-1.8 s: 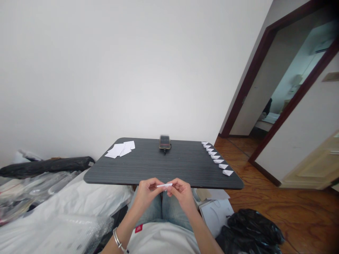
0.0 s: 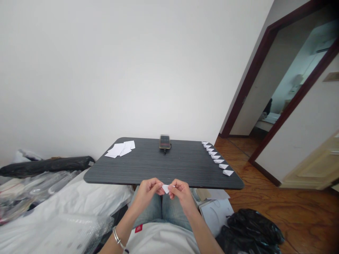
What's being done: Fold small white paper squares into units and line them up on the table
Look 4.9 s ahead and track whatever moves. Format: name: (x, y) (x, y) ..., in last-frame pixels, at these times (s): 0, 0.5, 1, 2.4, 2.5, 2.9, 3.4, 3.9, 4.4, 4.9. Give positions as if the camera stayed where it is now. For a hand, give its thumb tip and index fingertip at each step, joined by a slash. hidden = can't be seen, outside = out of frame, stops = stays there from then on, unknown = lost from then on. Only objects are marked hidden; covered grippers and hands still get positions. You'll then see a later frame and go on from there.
folded white paper piece: (166, 188) (165, 187) (166, 185) (166, 185) (166, 184) (166, 182) (166, 184) (167, 183) (167, 181) (164, 183)
left hand: (163, 183)/(164, 189) (164, 183)/(164, 190) (163, 181)/(164, 185) (163, 183)/(163, 186) (163, 182)/(163, 184) (166, 183)/(167, 181) (166, 186)/(167, 181) (165, 186)/(168, 183) (164, 182)/(163, 183) (165, 181)/(164, 184)
right hand: (167, 186)/(170, 192) (168, 184)/(169, 189) (170, 182)/(172, 190) (167, 187)/(167, 188) (167, 186)/(167, 187) (166, 185)/(167, 186) (167, 184)/(168, 182) (169, 183)/(170, 181) (171, 183)/(169, 185) (169, 183)/(168, 184)

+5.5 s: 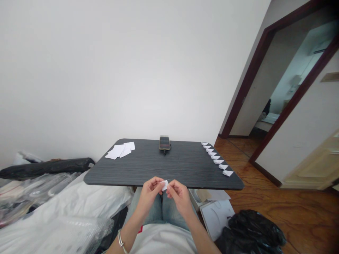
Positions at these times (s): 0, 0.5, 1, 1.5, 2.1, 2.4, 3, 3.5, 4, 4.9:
folded white paper piece: (165, 185) (165, 186) (169, 188) (166, 184) (166, 188) (167, 192) (169, 188) (167, 184) (167, 186) (165, 187)
left hand: (166, 183)/(165, 186) (166, 183)/(162, 190) (172, 190)/(167, 196) (168, 186)/(162, 195) (166, 183)/(162, 193) (166, 183)/(162, 196) (167, 185)/(165, 194) (166, 184)/(164, 192) (167, 185)/(167, 188) (166, 188)/(166, 190)
right hand: (167, 185)/(167, 193) (164, 189)/(165, 196) (172, 183)/(172, 192) (169, 184)/(171, 192) (168, 185)/(171, 194) (169, 185)/(173, 196) (170, 183)/(173, 192) (168, 186)/(171, 194) (169, 184)/(169, 189) (168, 188)/(167, 193)

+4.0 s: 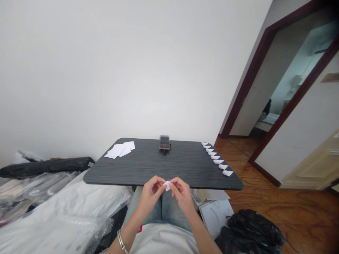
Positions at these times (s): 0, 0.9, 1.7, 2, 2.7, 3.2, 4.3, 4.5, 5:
left hand: (167, 184)/(167, 187) (166, 187)/(166, 189) (166, 188)/(167, 190) (166, 187)/(167, 189) (165, 183)/(164, 185) (166, 188)/(165, 181) (166, 184)/(161, 181) (166, 184)/(161, 180) (169, 186)/(164, 181)

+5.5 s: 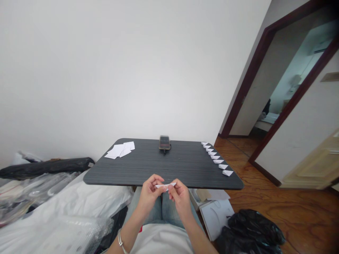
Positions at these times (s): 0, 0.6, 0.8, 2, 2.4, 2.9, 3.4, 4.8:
folded white paper piece: (166, 186) (167, 184) (167, 187) (168, 178) (170, 180) (171, 180) (170, 179) (167, 193)
left hand: (168, 187)/(163, 183) (166, 185)/(164, 185) (167, 186)/(164, 189) (162, 183)/(162, 186) (164, 186)/(166, 188) (165, 187)/(167, 190) (164, 186)/(167, 189) (166, 187)/(164, 199)
right hand: (168, 184)/(170, 192) (171, 182)/(171, 187) (170, 183)/(170, 191) (173, 179)/(169, 184) (172, 180)/(170, 184) (172, 181)/(170, 186) (171, 181)/(170, 187) (168, 190)/(167, 195)

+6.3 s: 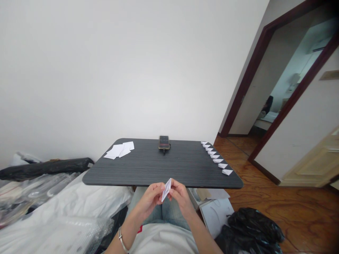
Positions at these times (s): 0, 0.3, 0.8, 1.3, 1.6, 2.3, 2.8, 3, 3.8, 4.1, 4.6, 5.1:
folded white paper piece: (167, 189) (167, 189) (168, 188) (168, 190) (170, 194) (173, 197) (174, 196) (174, 196) (173, 194) (169, 182) (168, 183) (167, 185)
left hand: (166, 186)/(168, 194) (166, 185)/(166, 195) (170, 190)/(166, 191) (165, 193)/(164, 191) (163, 194)/(167, 193) (164, 198)/(168, 197) (166, 198)/(169, 195) (167, 199)/(169, 196) (171, 196)/(169, 191) (167, 184)/(167, 182) (165, 184)/(167, 178) (164, 185)/(166, 183)
right hand: (168, 189)/(166, 192) (169, 188)/(167, 192) (169, 187)/(167, 189) (170, 189)/(167, 190) (173, 189)/(170, 191) (172, 192)/(171, 193) (173, 192)/(172, 192) (173, 192)/(172, 192) (172, 189)/(168, 190) (173, 181)/(171, 181) (166, 186)/(166, 191) (167, 187)/(168, 193)

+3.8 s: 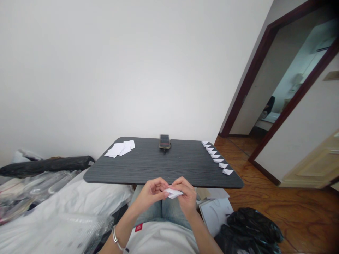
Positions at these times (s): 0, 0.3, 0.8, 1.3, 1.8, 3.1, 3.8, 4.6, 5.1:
folded white paper piece: (173, 193) (169, 182) (168, 182) (167, 184) (167, 185) (166, 184) (164, 179) (167, 181) (166, 179)
left hand: (171, 195)/(169, 190) (167, 184)/(167, 182) (165, 183)/(167, 177) (164, 185)/(166, 182) (164, 185)/(167, 184) (163, 183)/(162, 189) (161, 186)/(164, 185) (161, 183)/(165, 186) (159, 181)/(163, 184)
right hand: (172, 188)/(168, 189) (174, 180)/(171, 180) (167, 185)/(166, 190) (167, 186)/(169, 192) (166, 186)/(169, 193) (171, 182)/(171, 188) (170, 185)/(167, 187) (176, 182)/(170, 184) (172, 183)/(167, 182)

